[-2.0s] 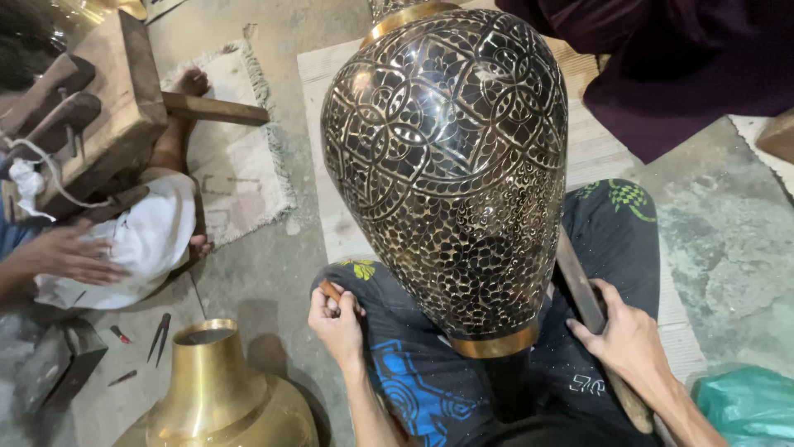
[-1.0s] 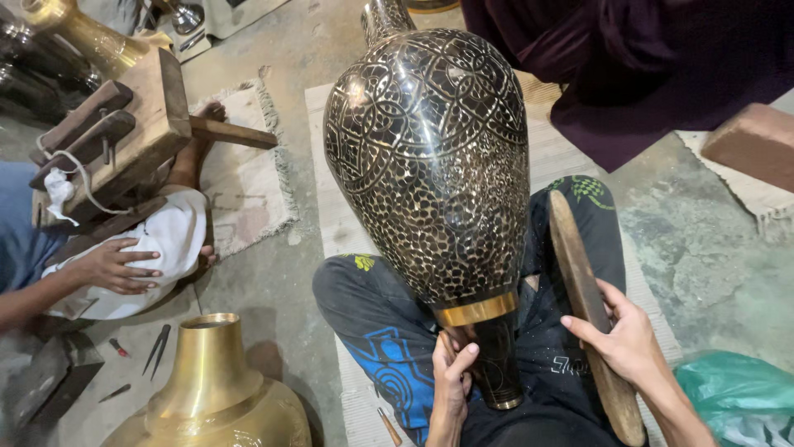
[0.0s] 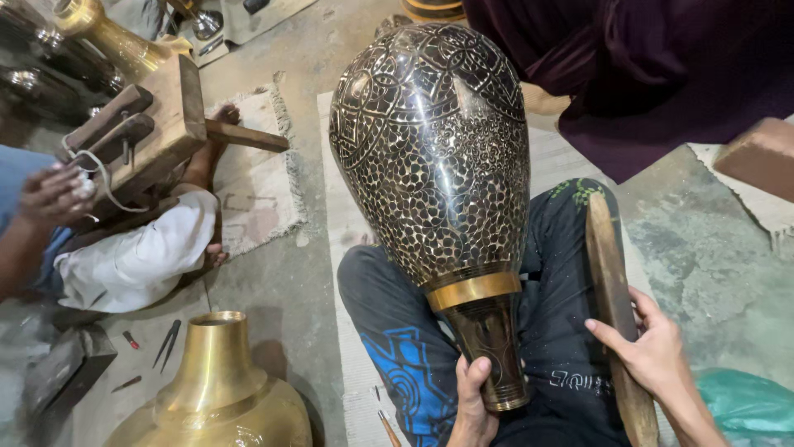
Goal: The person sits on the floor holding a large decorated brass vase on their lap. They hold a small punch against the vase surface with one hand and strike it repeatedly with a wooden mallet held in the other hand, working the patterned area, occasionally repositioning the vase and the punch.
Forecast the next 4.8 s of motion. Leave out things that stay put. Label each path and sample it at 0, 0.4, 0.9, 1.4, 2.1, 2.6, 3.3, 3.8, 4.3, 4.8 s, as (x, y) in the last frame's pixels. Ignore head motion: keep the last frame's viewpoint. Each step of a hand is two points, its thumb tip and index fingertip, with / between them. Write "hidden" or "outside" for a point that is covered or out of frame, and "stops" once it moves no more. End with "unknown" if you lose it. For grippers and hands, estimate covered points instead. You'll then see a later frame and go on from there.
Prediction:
black and gold engraved vase: (437, 174) (446, 201) (447, 186) stops
small orange-handled punch: hidden hidden hidden (438, 179) (467, 170) (480, 172) (481, 224) (406, 215) (453, 212) (455, 210)
flat wooden mallet stick: (618, 320) (615, 315) (631, 277) (591, 270) (569, 217) (575, 186) (599, 280) (600, 282) (633, 259) (581, 226)
left hand: (484, 359)/(498, 341) (496, 418)/(496, 365) (398, 363)/(393, 365) (458, 196)/(450, 170) (474, 187)/(474, 145) (485, 194)/(487, 161) (483, 242)/(489, 207) (427, 230)/(410, 196) (466, 220)/(448, 188) (466, 222)/(446, 185)
right hand: (589, 321)/(620, 282) (586, 313)/(623, 278) (601, 302)/(644, 270) (567, 323)/(580, 309) (602, 255)/(606, 217) (609, 207)/(611, 177) (606, 330)/(616, 293) (587, 333)/(603, 300) (594, 321)/(611, 294) (664, 255)/(634, 212)

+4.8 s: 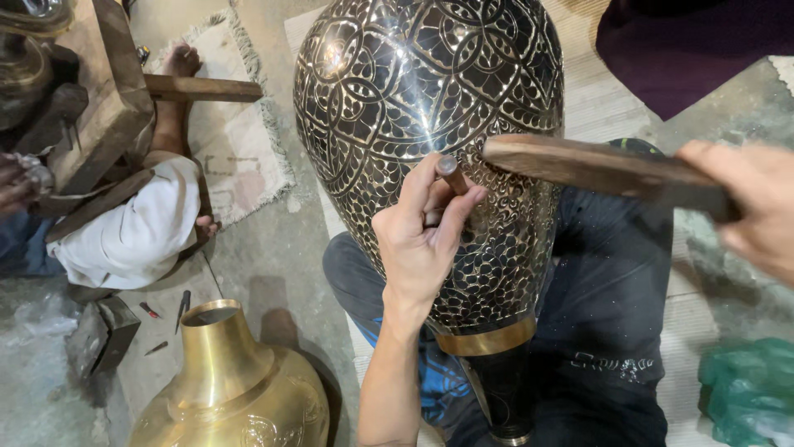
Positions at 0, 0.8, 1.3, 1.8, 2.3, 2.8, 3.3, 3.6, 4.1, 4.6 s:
small orange-handled punch: (457, 180) (461, 185) (463, 180) (464, 183) (446, 184) (447, 183) (454, 190) (468, 193) (467, 194) (472, 199)
left hand: (471, 192)/(444, 150) (468, 194)/(451, 154) (474, 194)/(455, 153) (469, 194)/(456, 151) (463, 188)/(437, 153) (459, 191)/(441, 154) (467, 200)/(454, 165) (477, 206)/(466, 172) stops

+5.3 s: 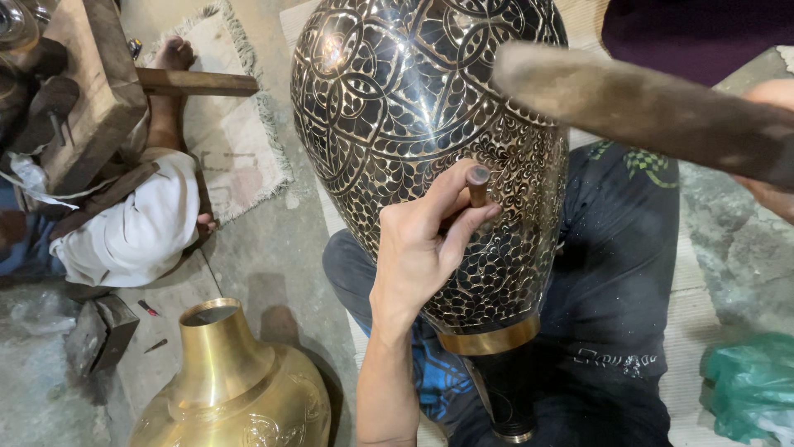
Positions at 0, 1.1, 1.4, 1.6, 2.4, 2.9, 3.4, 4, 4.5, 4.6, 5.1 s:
small orange-handled punch: (478, 189) (460, 183) (461, 189) (466, 192) (496, 185) (497, 183) (501, 184) (502, 182) (474, 176) stops
flat wooden mallet stick: hidden hidden hidden hidden (625, 203) (647, 169) (636, 202) (637, 199) (634, 185) (634, 172) (623, 163)
left hand: (485, 205)/(478, 160) (474, 197)/(461, 158) (473, 198)/(463, 164) (474, 202)/(464, 167) (500, 211)/(503, 154) (501, 210)/(505, 154) (504, 209)/(513, 150) (503, 207)/(514, 156) (486, 197)/(475, 149) (486, 197)/(474, 148) (483, 202)/(475, 161)

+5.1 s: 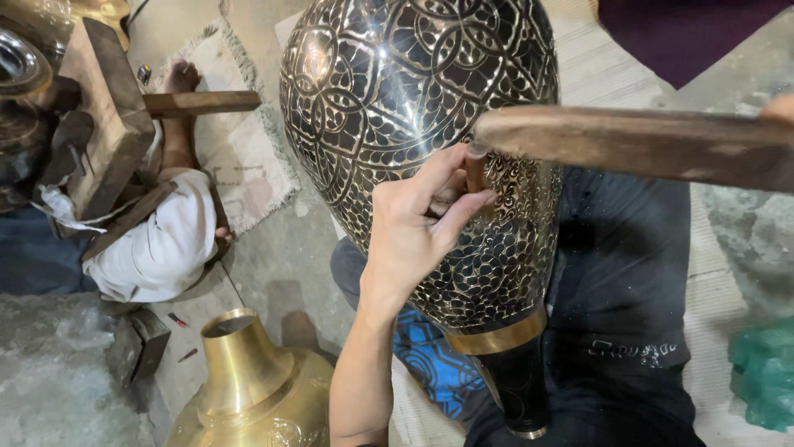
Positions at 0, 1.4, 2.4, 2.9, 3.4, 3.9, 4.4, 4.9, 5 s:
small orange-handled punch: (476, 173) (533, 207) (543, 204) (548, 202) (538, 196) (510, 180) (522, 177) (543, 216) (549, 216)
flat wooden mallet stick: (638, 143) (680, 244) (685, 253) (768, 233) (695, 236) (729, 141) (725, 151) (652, 228) (650, 233)
left hand: (485, 197)/(472, 157) (525, 231)/(554, 184) (531, 233)/(569, 186) (535, 232)/(576, 184) (534, 220)/(562, 172) (514, 208)/(521, 166) (522, 210)/(527, 168) (534, 241)/(561, 192) (539, 249)/(572, 200)
right hand: (708, 192)/(717, 154) (720, 293)/(728, 243) (709, 308)/(717, 265) (718, 305)/(717, 275) (717, 284)/(719, 248) (720, 232)/(732, 190) (727, 235)/(738, 189) (694, 291)/(705, 224) (672, 309)/(680, 236)

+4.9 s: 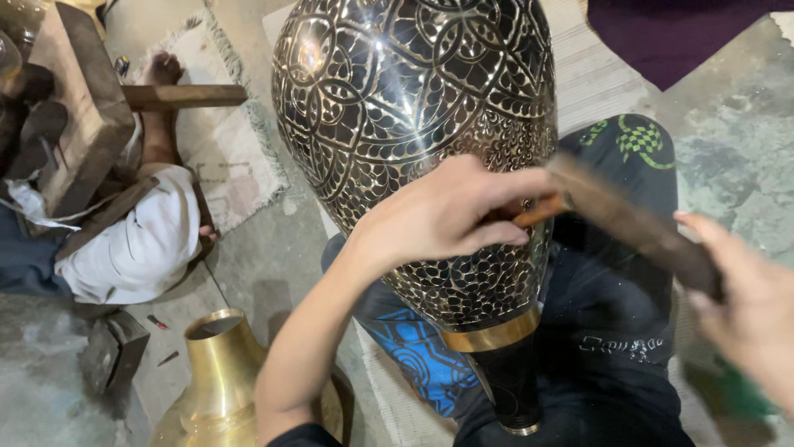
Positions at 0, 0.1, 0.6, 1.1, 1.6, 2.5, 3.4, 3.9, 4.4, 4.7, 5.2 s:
small orange-handled punch: (537, 212) (543, 212) (542, 218) (545, 219) (546, 221) (546, 219) (541, 205) (543, 208) (540, 237) stops
flat wooden mallet stick: (638, 226) (635, 231) (663, 252) (742, 250) (695, 264) (723, 271) (713, 272) (666, 255) (618, 261) (678, 256) (752, 280)
left hand: (529, 237)/(555, 188) (533, 245)/(566, 196) (532, 246)/(570, 198) (532, 249)/(574, 204) (531, 250)/(569, 206) (532, 249)/(570, 206) (528, 236)/(563, 190) (530, 244)/(561, 197) (524, 266)/(558, 229) (526, 268)/(558, 231) (529, 269)/(559, 236)
right hand: (677, 286)/(688, 221) (657, 304)/(664, 233) (689, 290)/(730, 236) (697, 306)/(725, 253) (693, 306)/(716, 283) (691, 321)/(729, 268) (698, 309)/(715, 270) (684, 310)/(699, 248) (650, 324)/(656, 247) (665, 317)/(690, 252) (678, 316)/(704, 285)

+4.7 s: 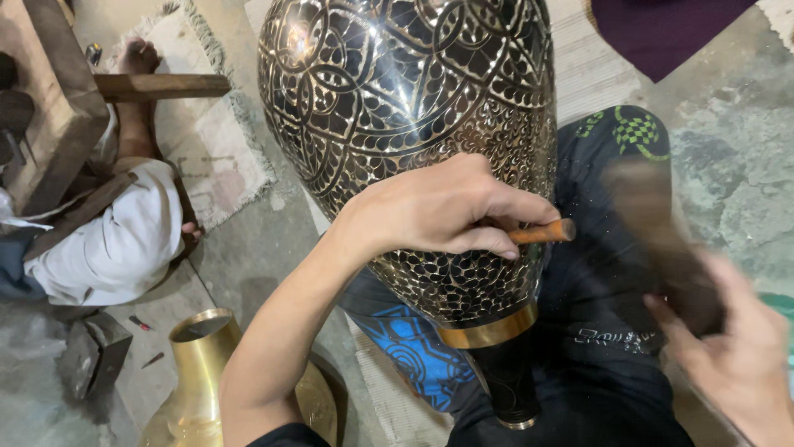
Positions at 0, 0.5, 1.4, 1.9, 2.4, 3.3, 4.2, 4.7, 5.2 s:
small orange-handled punch: (538, 233) (539, 236) (539, 237) (540, 236) (541, 235) (539, 225) (432, 225) (445, 221) hidden
flat wooden mallet stick: (667, 248) (739, 271) (669, 281) (665, 286) (715, 309) (648, 265) (633, 189) (621, 131) (538, 178)
left hand: (523, 263)/(554, 225) (526, 264)/(556, 231) (523, 264)/(561, 228) (522, 264)/(565, 226) (518, 261)/(565, 223) (524, 258)/(547, 222) (458, 224)/(430, 207) (469, 220)/(450, 208) (470, 224)/(451, 224)
right hand: (654, 307)/(679, 244) (667, 307)/(693, 276) (669, 314)/(702, 292) (680, 319)/(695, 293) (678, 323)/(705, 280) (665, 316)/(681, 263) (682, 241)/(680, 172) (737, 168)/(690, 115) (699, 153)/(627, 137)

